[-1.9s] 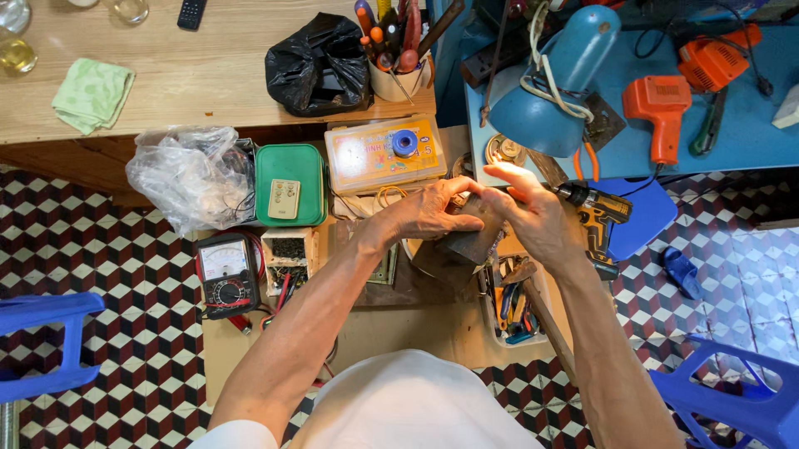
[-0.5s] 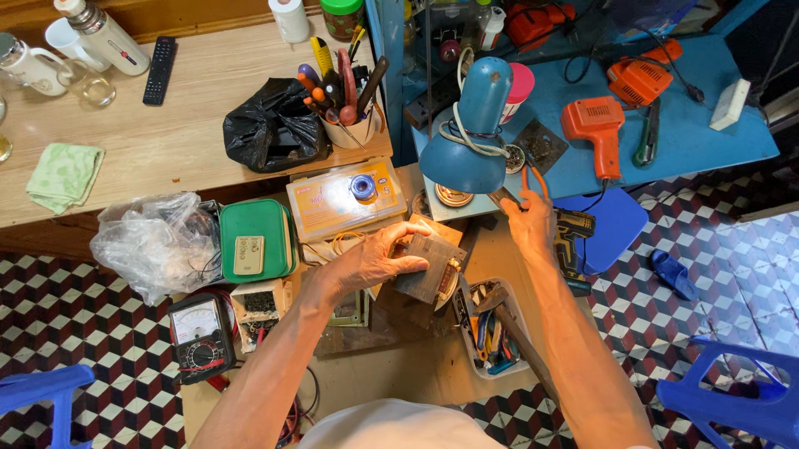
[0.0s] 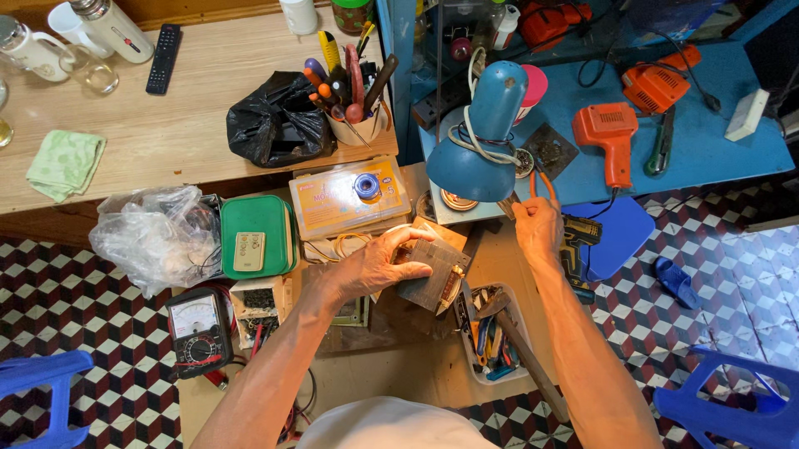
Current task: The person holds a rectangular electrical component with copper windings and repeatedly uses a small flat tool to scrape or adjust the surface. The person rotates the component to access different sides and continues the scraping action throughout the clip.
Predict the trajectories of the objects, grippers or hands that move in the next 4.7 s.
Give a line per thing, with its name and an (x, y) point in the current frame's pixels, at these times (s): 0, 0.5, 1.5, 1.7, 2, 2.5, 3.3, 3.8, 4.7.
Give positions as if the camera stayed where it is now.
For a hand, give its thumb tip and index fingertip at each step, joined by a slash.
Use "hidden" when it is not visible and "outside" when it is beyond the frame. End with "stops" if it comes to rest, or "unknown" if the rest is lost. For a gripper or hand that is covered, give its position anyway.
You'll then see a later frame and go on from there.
thin flat metal strip: (509, 207) (525, 204) (438, 255) (437, 256) (433, 241) (427, 239) (419, 238) (418, 237) hidden
right hand: (514, 206)/(523, 210) (544, 218)/(545, 208) (446, 262)/(453, 252) (448, 258)/(459, 243) (439, 252)/(449, 235) (436, 250)/(446, 235) (426, 256)/(436, 240) (427, 253)/(437, 236) (436, 232)/(442, 210)

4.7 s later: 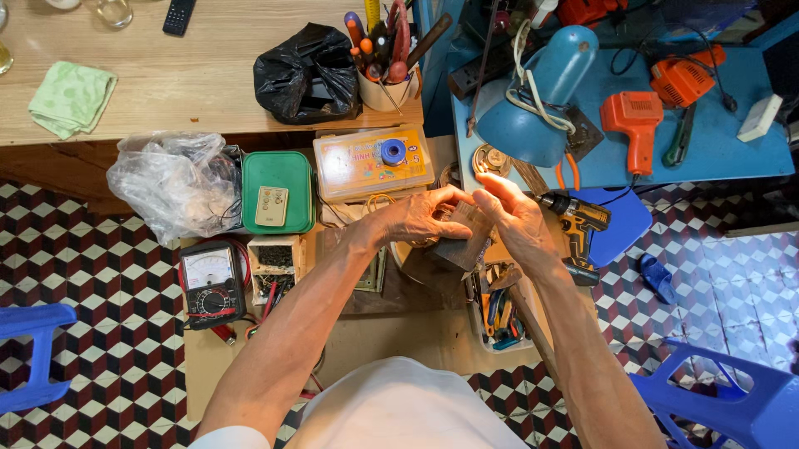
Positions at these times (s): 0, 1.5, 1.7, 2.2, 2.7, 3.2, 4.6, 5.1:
thin flat metal strip: hidden hidden hidden hidden (527, 185) (566, 194) (484, 203) (477, 200)
right hand: (479, 195)/(480, 177) (467, 197)/(464, 183) (462, 193)/(462, 177) (540, 186)/(550, 183) (528, 190)/(537, 186) (583, 212)/(578, 202) (496, 209)/(499, 197) (484, 209)/(489, 196)

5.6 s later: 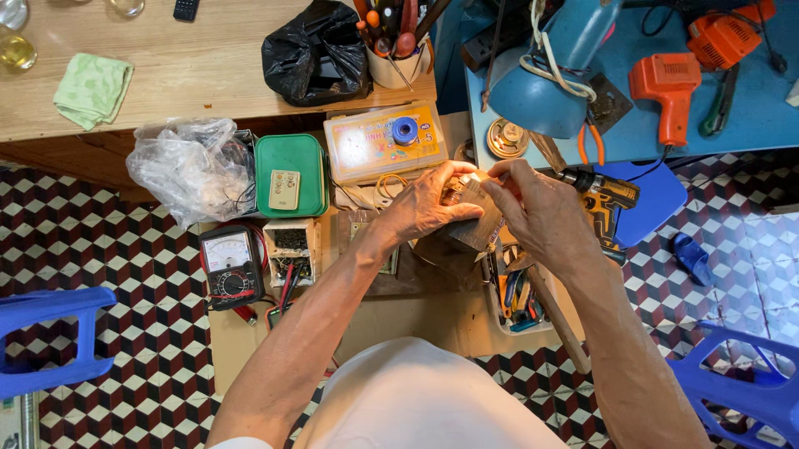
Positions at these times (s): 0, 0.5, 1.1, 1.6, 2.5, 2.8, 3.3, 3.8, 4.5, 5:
left hand: (481, 214)/(473, 172) (481, 214)/(473, 171) (482, 213)/(472, 171) (482, 212)/(473, 171) (479, 212)/(475, 178) (479, 212)/(475, 178) (480, 212)/(477, 176) (478, 217)/(486, 183) stops
right hand: (489, 189)/(499, 175) (493, 189)/(502, 176) (491, 191)/(499, 177) (483, 195)/(496, 181) (474, 188)/(489, 177) (483, 172)/(496, 169) (474, 186)/(484, 170) (491, 168)/(487, 148) (482, 175)/(479, 157) (475, 175)/(474, 163)

